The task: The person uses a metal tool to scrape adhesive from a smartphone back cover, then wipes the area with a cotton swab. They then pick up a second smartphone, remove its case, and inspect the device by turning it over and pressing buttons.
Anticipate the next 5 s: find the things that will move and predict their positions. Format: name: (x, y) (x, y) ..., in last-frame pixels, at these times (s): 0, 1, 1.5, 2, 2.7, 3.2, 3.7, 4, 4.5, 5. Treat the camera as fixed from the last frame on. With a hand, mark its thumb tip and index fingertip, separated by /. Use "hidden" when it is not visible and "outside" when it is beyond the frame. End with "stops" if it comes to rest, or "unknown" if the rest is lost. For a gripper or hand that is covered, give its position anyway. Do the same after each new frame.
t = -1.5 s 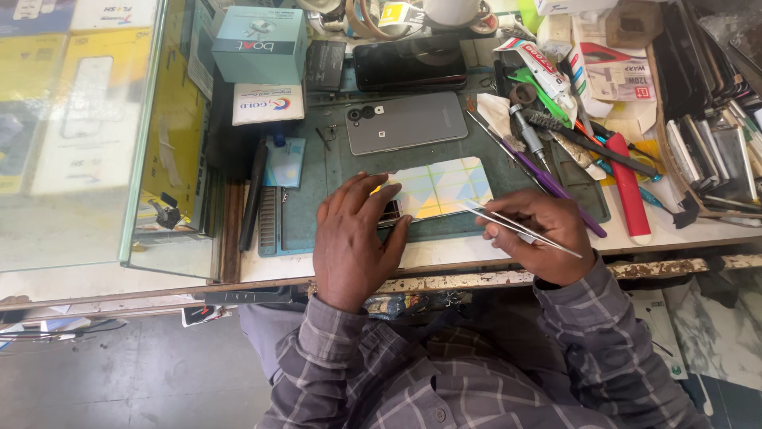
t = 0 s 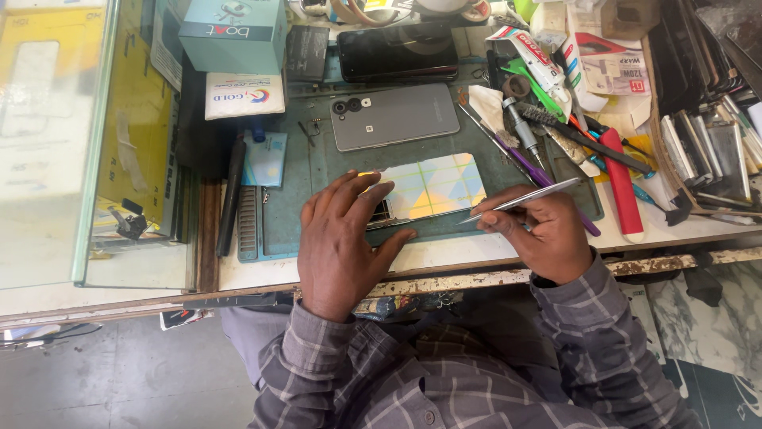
metal tweezers: (522, 200) (513, 219) (510, 219) (513, 224) (512, 228) (514, 229) (493, 260) (495, 249) (471, 281) (472, 280)
right hand: (488, 218)/(481, 211) (480, 229)/(477, 214) (476, 229)/(473, 214) (483, 229)/(479, 217) (477, 232)/(477, 220) (479, 233)/(478, 222) (455, 253)/(458, 244) (457, 248)/(461, 235) (435, 287)/(435, 275) (437, 286)/(437, 276)

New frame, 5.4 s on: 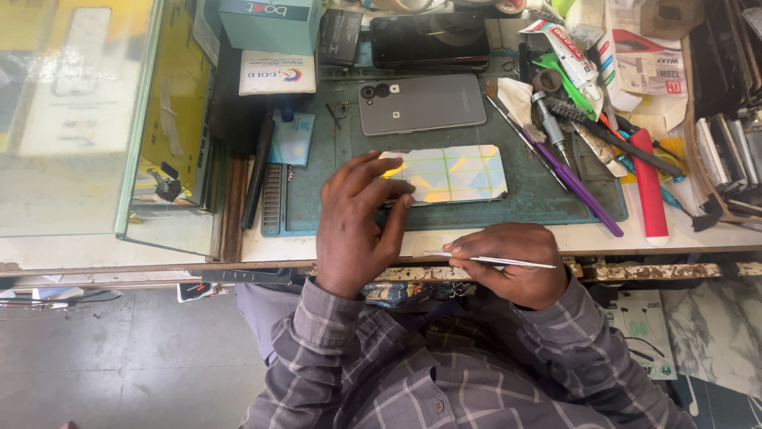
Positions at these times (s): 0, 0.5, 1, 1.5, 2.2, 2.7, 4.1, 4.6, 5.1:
metal tweezers: (493, 260) (506, 233) (504, 236) (509, 232) (513, 234) stops
left hand: (407, 200)/(405, 194) (432, 246)/(427, 223) (428, 243)/(426, 229) (359, 198)/(361, 191) (315, 190)/(315, 180) (344, 176)/(338, 177) (343, 149)/(335, 149) (324, 189)/(329, 187) (366, 186)/(380, 157)
right hand: (458, 262)/(456, 252) (480, 237)/(481, 227) (474, 240)/(475, 230) (477, 237)/(480, 224) (479, 241)/(482, 225) stops

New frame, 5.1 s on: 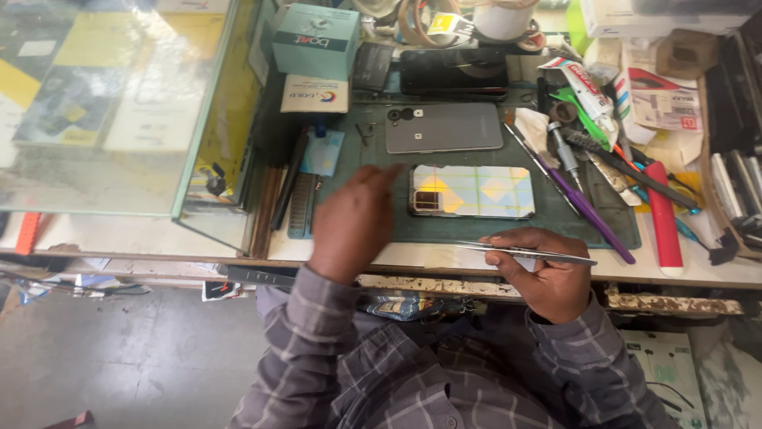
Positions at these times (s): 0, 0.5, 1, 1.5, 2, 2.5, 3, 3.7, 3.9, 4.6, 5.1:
metal tweezers: (526, 253) (523, 254) (523, 253) (526, 256) (527, 257) (511, 262) (510, 268) (536, 253) (535, 251) (527, 206) (495, 214)
small white tissue scrap: hidden hidden hidden hidden hidden hidden hidden (426, 248) (425, 239) (436, 213) (442, 210)
left hand: (386, 198)/(400, 172) (369, 201)/(365, 186) (373, 184)/(368, 188) (331, 197)/(322, 197) (340, 201)/(340, 200) (417, 228)/(423, 221) (434, 250)/(433, 242) (421, 242)/(422, 237) (415, 235)/(413, 228) (428, 215)/(428, 208) (432, 212)/(436, 204)
right hand: (493, 256)/(496, 242) (490, 259)/(491, 245) (492, 259)/(491, 245) (494, 261)/(494, 247) (494, 258)/(500, 244) (480, 263)/(482, 250) (482, 265)/(477, 254) (504, 259)/(508, 244) (504, 256)/(509, 238) (558, 249)/(528, 183) (501, 233)/(491, 202)

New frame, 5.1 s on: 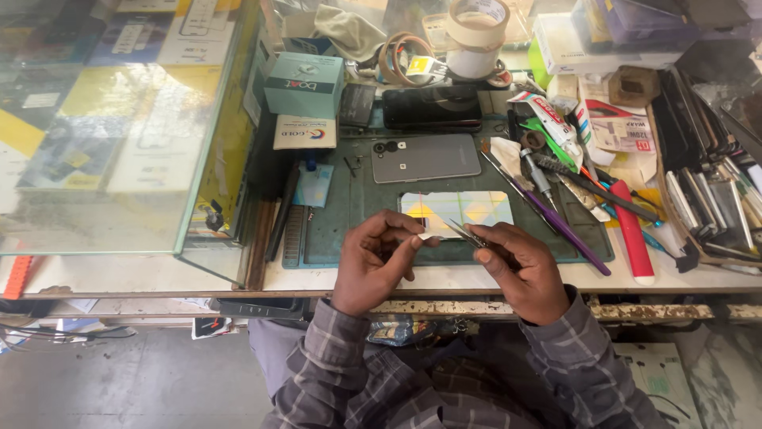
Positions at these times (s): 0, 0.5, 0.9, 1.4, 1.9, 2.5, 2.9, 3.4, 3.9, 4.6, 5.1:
metal tweezers: (473, 238) (470, 253) (467, 253) (468, 256) (459, 266) (463, 272) (464, 272) (465, 267) (465, 268) (471, 267) (472, 263)
small white tissue scrap: (424, 237) (422, 232) (418, 232) (418, 236) (421, 253) (421, 258) (423, 259) (423, 253) (426, 254) (434, 251) (435, 244)
left hand: (415, 239)/(418, 232) (419, 242)/(413, 236) (418, 242)/(413, 207) (418, 246)/(413, 213) (422, 259)/(431, 250) (425, 267)/(449, 250) (427, 260)/(448, 238) (421, 254)/(430, 230) (423, 254)/(431, 235) (426, 272)/(437, 229) (422, 262)/(428, 224)
right hand: (479, 256)/(469, 228) (467, 267)/(460, 245) (466, 265)/(461, 247) (466, 267)/(460, 249) (466, 272)/(459, 263) (461, 280)/(457, 270) (460, 278)/(459, 270) (459, 275)/(457, 264) (456, 276)/(455, 266) (461, 272)/(462, 263) (463, 266)/(464, 255)

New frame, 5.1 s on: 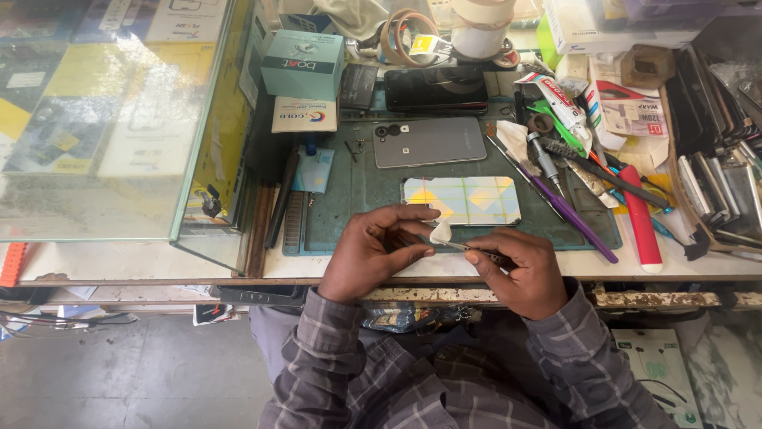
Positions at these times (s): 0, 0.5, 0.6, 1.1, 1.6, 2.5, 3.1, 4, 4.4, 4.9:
metal tweezers: (479, 253) (475, 253) (474, 252) (474, 258) (477, 255) (459, 250) (466, 249) (465, 251) (468, 245) (461, 254)
small white tissue scrap: (441, 234) (437, 233) (436, 232) (433, 242) (436, 250) (432, 243) (436, 248) (442, 235) (446, 232) (438, 243)
left hand: (427, 251)/(434, 213) (428, 244)/(433, 214) (428, 244)/(432, 214) (439, 259)/(448, 224) (440, 276)/(447, 214) (439, 251)/(432, 246) (424, 232)/(433, 236) (429, 243)/(428, 241) (421, 236)/(424, 235) (436, 255)/(437, 242)

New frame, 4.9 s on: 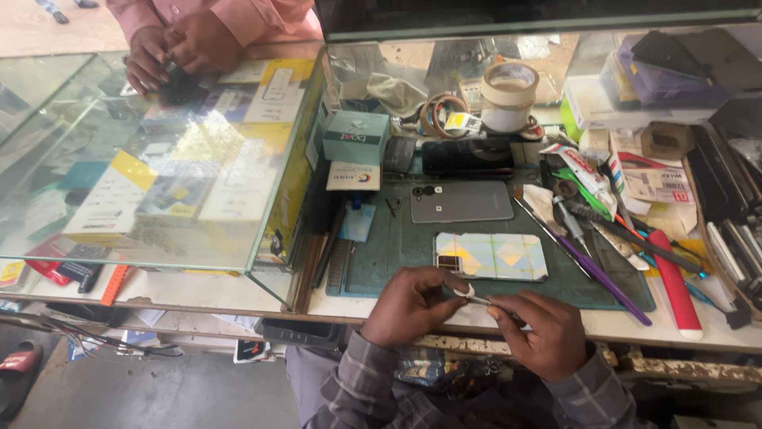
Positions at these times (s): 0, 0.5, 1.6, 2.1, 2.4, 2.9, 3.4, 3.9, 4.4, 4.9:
right hand: (491, 311)/(493, 295) (492, 308)/(494, 301) (490, 309)/(491, 307) (482, 313)/(489, 306) (485, 308)/(493, 314) (494, 307)/(492, 318) (488, 319)/(490, 304) (489, 310)/(487, 315) (490, 311)/(489, 307) (490, 305)/(495, 292)

